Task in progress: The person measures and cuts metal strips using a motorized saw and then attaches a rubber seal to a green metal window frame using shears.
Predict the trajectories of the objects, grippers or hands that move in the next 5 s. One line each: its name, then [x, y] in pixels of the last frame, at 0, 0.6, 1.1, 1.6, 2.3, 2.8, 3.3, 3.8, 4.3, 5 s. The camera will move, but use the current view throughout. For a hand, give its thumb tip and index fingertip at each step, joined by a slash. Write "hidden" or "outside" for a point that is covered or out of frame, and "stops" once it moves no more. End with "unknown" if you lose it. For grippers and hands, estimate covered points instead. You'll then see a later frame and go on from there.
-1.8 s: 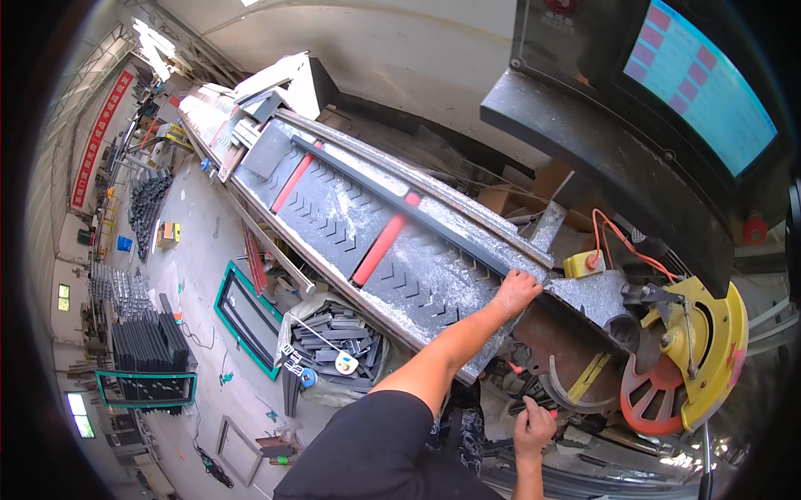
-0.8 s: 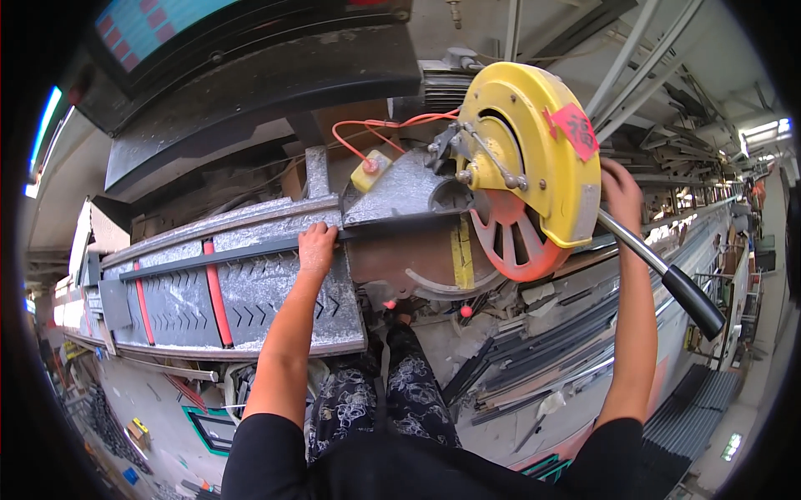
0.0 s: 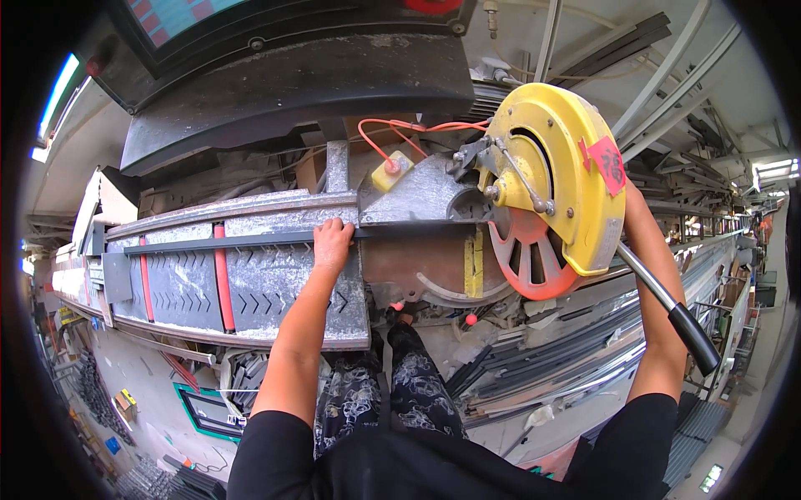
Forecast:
yellow chop saw head with lever handle: [553, 185] [553, 185] [542, 225] [521, 240] [515, 241] [522, 241] [526, 244] [511, 242] [526, 230] [536, 232]
right hand: [565, 145]/[556, 139] [667, 170]/[655, 152] [586, 372]/[597, 349] [526, 371]/[534, 377] [514, 362]/[520, 369] [528, 371]/[536, 376] [528, 369]/[536, 376] [505, 355]/[508, 359] [541, 366]/[547, 366] [560, 369]/[571, 366]

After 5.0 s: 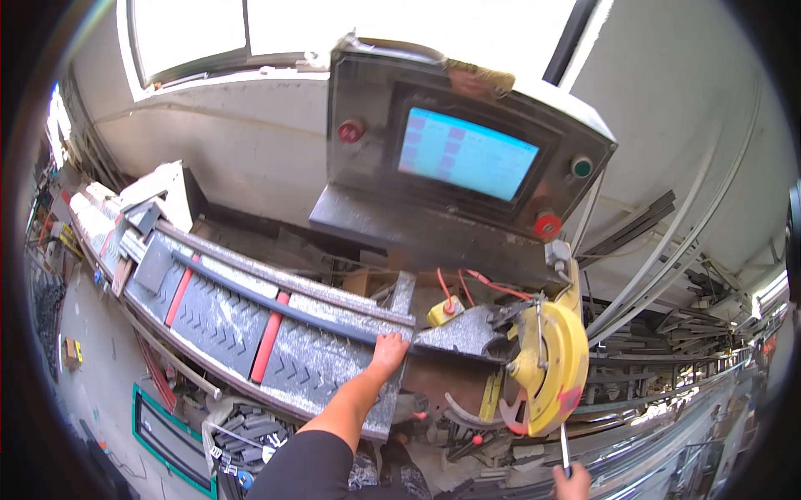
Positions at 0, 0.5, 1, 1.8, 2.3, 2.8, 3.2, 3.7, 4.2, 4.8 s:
yellow chop saw head with lever handle: [551, 367] [582, 316] [561, 279] stops
long dark grey metal strip: [325, 324] [319, 380] [327, 448] hidden hidden hidden hidden hidden hidden hidden
long dark grey metal strip: [325, 326] [326, 374] [336, 411] hidden hidden hidden hidden hidden hidden hidden
left hand: [402, 349]/[403, 347] [428, 436]/[427, 435] [474, 491]/[471, 483] unknown
right hand: [556, 467]/[564, 467] [624, 375]/[635, 363] [392, 447]/[403, 445] outside unknown

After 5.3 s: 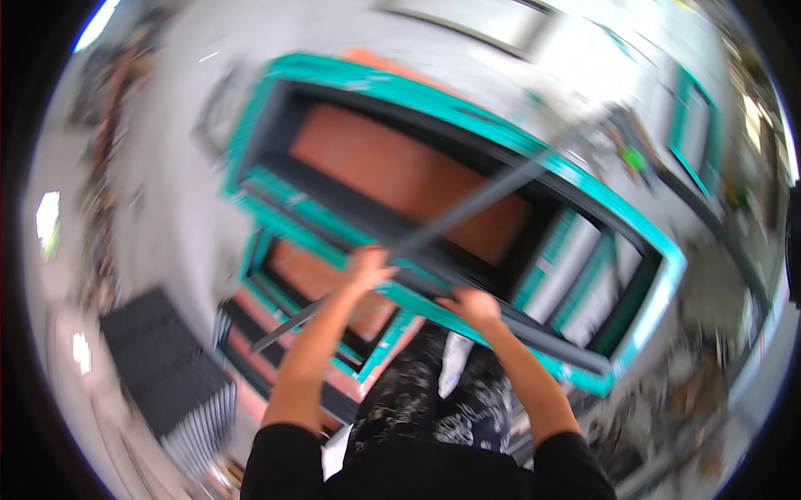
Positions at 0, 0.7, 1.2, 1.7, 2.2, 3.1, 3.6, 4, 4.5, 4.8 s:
long dark grey metal strip: [419, 272] [450, 300] [437, 305] [432, 301] [433, 300] [444, 308] stops
long dark grey metal strip: [425, 234] [455, 241] [465, 296] [449, 305] [434, 260] [479, 177] [470, 184] [459, 167] [504, 182] [515, 187]
long window frame with green film: [444, 212] [444, 212] [444, 212] [444, 212] [444, 212] [444, 212] [444, 212] [444, 212] [444, 212] [477, 240]
left hand: [391, 271]/[383, 261] [369, 283]/[368, 267] [368, 304]/[382, 269] [367, 295]/[384, 273] [366, 274]/[358, 248] [435, 157]/[475, 165] [448, 168]/[460, 174] [438, 149]/[451, 155] [444, 154]/[448, 149] [424, 142]/[433, 151]
right hand: [438, 304]/[457, 305] [481, 329]/[487, 327] [486, 334]/[492, 325] [493, 344]/[502, 330] [491, 328]/[499, 315] [639, 290]/[622, 282] [635, 270]/[625, 270] [623, 243]/[614, 242] [611, 231]/[602, 235] [607, 226]/[599, 225]

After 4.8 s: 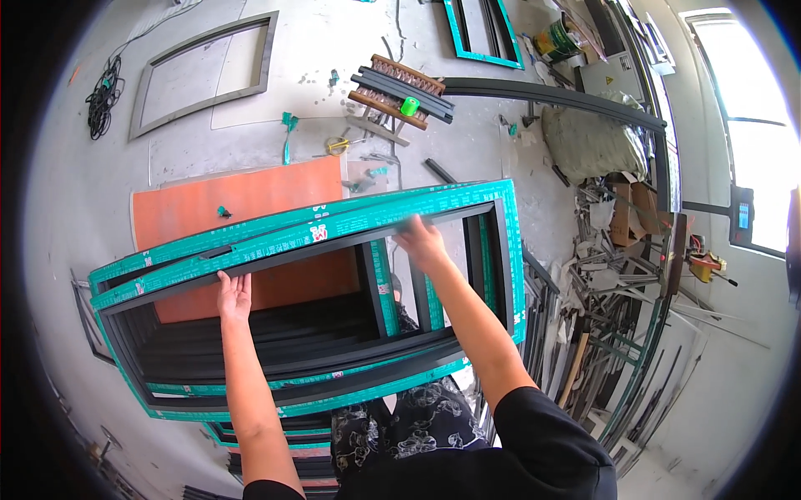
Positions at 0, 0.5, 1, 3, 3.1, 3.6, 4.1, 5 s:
long window frame with green film: [319, 306] [317, 307] [310, 310] [359, 304] [384, 304] [415, 310] [359, 305] [328, 315]
left hand: [218, 271]/[232, 266] [215, 273]/[226, 268] [201, 276]/[214, 272] [352, 377]/[338, 370] [380, 367]/[368, 363] [492, 281]/[469, 280] [496, 281]/[470, 290] [499, 245]/[503, 243]
right hand: [415, 215]/[409, 216] [427, 215]/[422, 216] [424, 206]/[424, 214] [453, 359]/[450, 356] [499, 342]/[495, 341] [591, 296]/[588, 295] [571, 220]/[567, 219] [432, 114]/[426, 111]

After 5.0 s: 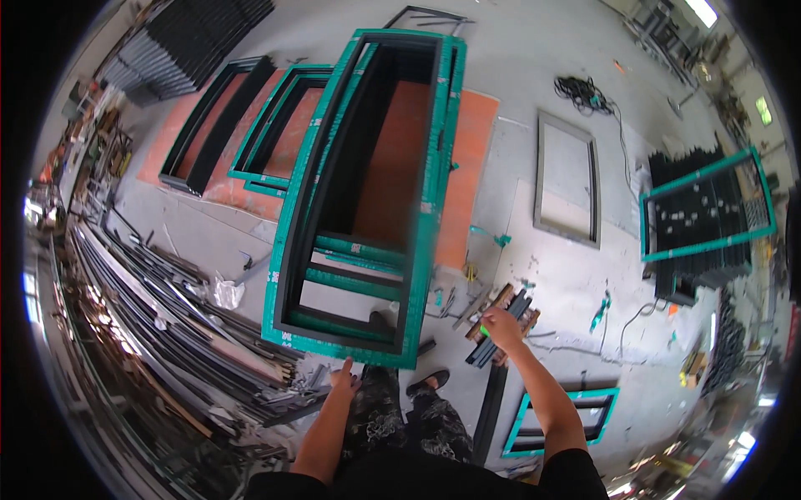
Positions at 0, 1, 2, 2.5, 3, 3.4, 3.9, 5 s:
long window frame with green film: [367, 194] [367, 204] [383, 187] [430, 179] [428, 180] [427, 181] [424, 182] [417, 177]
yellow-handled shears: [471, 270] [471, 270] [471, 270] [471, 270] [468, 270] [460, 275] [462, 338] [449, 265]
left hand: [350, 357]/[347, 367] [342, 361]/[341, 368] [236, 259]/[220, 257] [380, 225]/[377, 229] [335, 225]/[326, 219] [332, 225]/[326, 218] [387, 228]/[383, 219] [421, 233]/[413, 229]
right hand: [482, 320]/[485, 318] [411, 189]/[422, 185] [380, 220]/[393, 229] [461, 272]/[462, 274] [461, 278]/[462, 280] [452, 280]/[459, 280] [465, 351]/[460, 348] [442, 291]/[441, 273]

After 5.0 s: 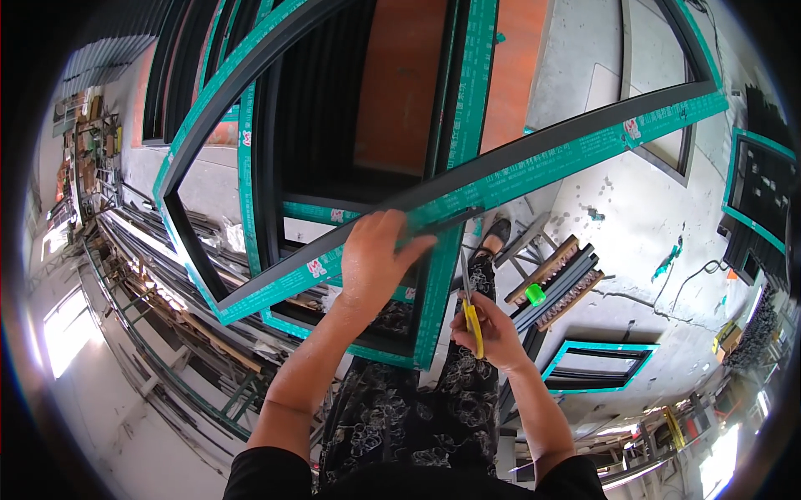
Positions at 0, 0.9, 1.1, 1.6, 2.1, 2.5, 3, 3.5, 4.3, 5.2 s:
long window frame with green film: [407, 106] [399, 127] [392, 133] [385, 138] [383, 136] [382, 135] [379, 146] [385, 141] [406, 114] [431, 104]
yellow-handled shears: [469, 306] [447, 282] [446, 278] [448, 271] [451, 273] [454, 272] [457, 265] [471, 262] [545, 275] [531, 135]
left hand: [420, 236]/[404, 232] [407, 235]/[396, 238] [406, 236]/[395, 239] [401, 240]/[391, 244] [412, 244]/[395, 225] [406, 235]/[401, 230] [402, 239]/[398, 235] [402, 242]/[398, 242] [444, 206]/[435, 211] [490, 188]/[471, 208]
right hand: [457, 337]/[462, 294] [458, 290]/[432, 282] [467, 286]/[430, 285] [461, 279]/[432, 274] [457, 286]/[433, 272] [468, 280]/[437, 275] [468, 276]/[434, 265] [486, 266]/[448, 261] [519, 270]/[535, 236] [529, 149]/[544, 116]

